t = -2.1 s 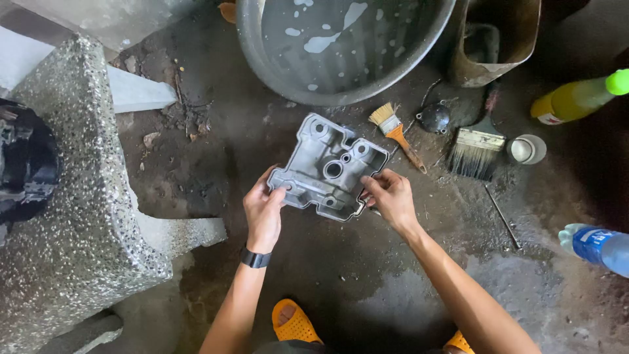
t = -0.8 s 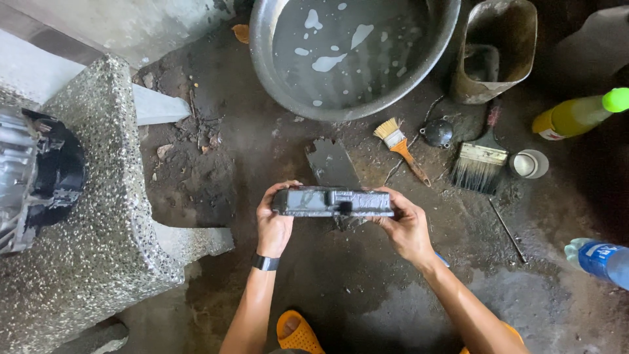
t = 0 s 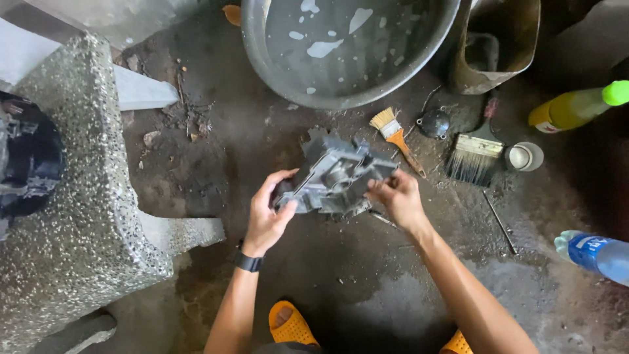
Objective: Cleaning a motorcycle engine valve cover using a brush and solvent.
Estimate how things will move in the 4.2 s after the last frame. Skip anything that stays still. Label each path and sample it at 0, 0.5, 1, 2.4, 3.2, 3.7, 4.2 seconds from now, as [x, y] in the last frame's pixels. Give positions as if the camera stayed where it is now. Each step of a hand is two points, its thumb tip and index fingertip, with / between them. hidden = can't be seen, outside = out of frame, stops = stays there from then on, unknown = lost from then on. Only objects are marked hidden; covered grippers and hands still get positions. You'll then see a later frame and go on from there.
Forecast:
metal engine valve cover: [334, 182] [330, 197] [332, 204] [331, 178] [336, 184] [341, 184] [352, 174]
large clear plastic solvent bottle: [593, 41] [593, 41] [593, 41] [593, 41] [593, 41] outside hidden
left hand: [296, 202]/[292, 175] [303, 221]/[318, 190] [309, 218]/[318, 203] [319, 184]/[312, 177] [318, 189]/[304, 181] [326, 186]/[318, 179] [338, 178]/[328, 172]
right hand: [371, 182]/[371, 179] [367, 186]/[363, 175] [371, 183]/[368, 172] [432, 232]/[439, 226] outside outside unknown

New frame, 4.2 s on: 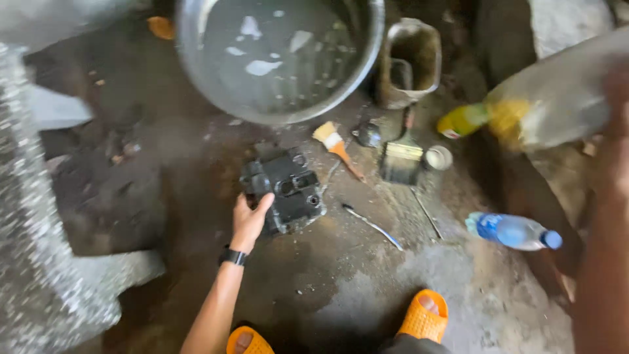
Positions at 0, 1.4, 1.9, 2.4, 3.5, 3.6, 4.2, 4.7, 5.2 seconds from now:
metal engine valve cover: [284, 191] [297, 187] [298, 187] [297, 187] [296, 187] [296, 187] [297, 187] [289, 193] [283, 197]
large clear plastic solvent bottle: hidden [525, 244] [528, 247] [527, 246] [527, 245] [526, 245] [524, 242] outside [515, 21]
left hand: [271, 196]/[259, 190] [284, 195]/[269, 184] [285, 195]/[269, 185] [284, 194]/[270, 186] [284, 194]/[269, 185] [284, 194]/[270, 185] [285, 194]/[272, 186] [275, 200]/[267, 190] [268, 203]/[258, 193]

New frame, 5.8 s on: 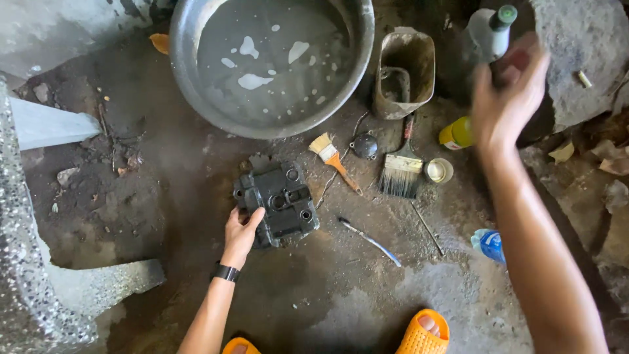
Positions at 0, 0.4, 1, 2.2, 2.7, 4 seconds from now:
blue and white toothbrush: [371, 241] [385, 228] [461, 185] [261, 186] [275, 191] [293, 194]
right hand: [467, 88]/[498, 69] [405, 248]/[407, 241] [471, 194]/[465, 187] [304, 207]/[287, 190] [317, 202]/[302, 190] [326, 208]/[312, 191]

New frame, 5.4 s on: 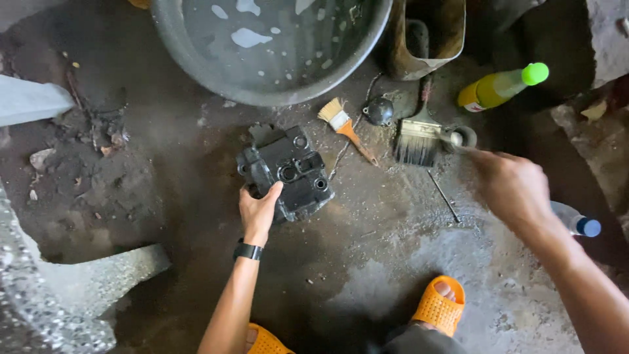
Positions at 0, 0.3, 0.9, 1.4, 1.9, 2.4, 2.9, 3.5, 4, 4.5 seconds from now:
metal engine valve cover: [285, 175] [279, 173] [265, 168] [273, 164] [278, 159] [279, 158] [284, 160] [284, 158] [281, 160] [276, 162]
blue and white toothbrush: [462, 148] [480, 141] [476, 143] [319, 177] [322, 178] [325, 174] [323, 182] [335, 167] [327, 176] [332, 164]
left hand: [279, 182]/[262, 177] [271, 187]/[262, 185] [261, 182]/[234, 181] [271, 183]/[240, 182] [278, 178]/[248, 179] [280, 177]/[249, 179] [284, 178]/[254, 177] [283, 179]/[254, 179] [281, 178]/[251, 180] [271, 174]/[246, 172]
right hand: [471, 169]/[459, 152] [496, 158]/[498, 160] [490, 170]/[486, 149] [342, 201]/[328, 184] [339, 196]/[331, 183] [348, 192]/[335, 175] [338, 196]/[328, 185] [362, 189]/[338, 166] [331, 178]/[319, 173] [367, 178]/[343, 163]

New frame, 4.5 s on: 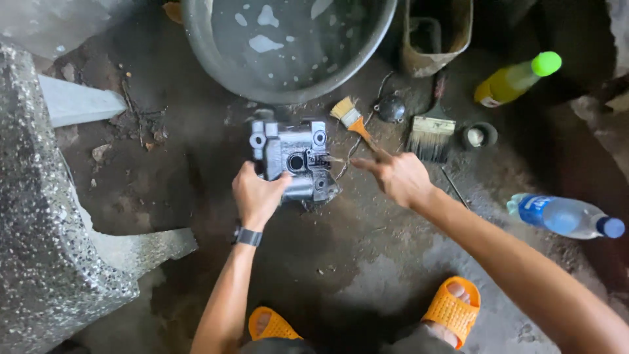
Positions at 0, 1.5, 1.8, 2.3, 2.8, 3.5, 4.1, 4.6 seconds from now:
metal engine valve cover: [291, 159] [303, 169] [302, 168] [304, 168] [304, 169] [306, 169] [310, 169] [312, 165]
blue and white toothbrush: [345, 161] [357, 164] [366, 161] [337, 157] [343, 152] [316, 158] [302, 155] [310, 165]
left hand: [285, 170]/[264, 168] [292, 174]/[284, 177] [292, 174]/[284, 178] [293, 174]/[287, 177] [292, 174]/[284, 179] [295, 174]/[286, 176] [300, 175]/[288, 175] [301, 173]/[291, 171]
right hand: [380, 175]/[355, 161] [380, 175]/[357, 164] [388, 171]/[367, 161] [363, 161]/[350, 157] [361, 162]/[348, 158] [339, 176]/[326, 164] [333, 175]/[309, 157] [327, 167]/[305, 156]

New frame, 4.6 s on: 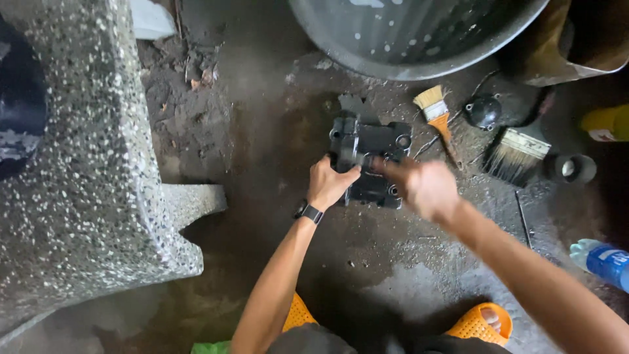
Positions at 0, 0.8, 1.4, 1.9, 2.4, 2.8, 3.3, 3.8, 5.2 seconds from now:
metal engine valve cover: [371, 162] [373, 164] [371, 165] [367, 163] [383, 165] [372, 150] [368, 153] [372, 155] [366, 159]
blue and white toothbrush: [375, 164] [367, 138] [379, 138] [404, 174] [456, 166] [419, 155] [407, 136] [411, 143] [592, 195]
left hand: [358, 168]/[343, 162] [360, 170]/[344, 167] [361, 171]/[345, 165] [356, 169]/[344, 166] [367, 186]/[349, 170] [362, 179]/[327, 155] [364, 168]/[335, 159] [369, 172]/[342, 161] [362, 176]/[334, 164]
right hand: [395, 172]/[372, 153] [389, 151]/[370, 139] [391, 156]/[383, 145] [424, 188]/[409, 166] [456, 194]/[458, 174] [438, 192]/[438, 165] [417, 179]/[405, 156] [428, 187]/[407, 156] [599, 218]/[604, 203]

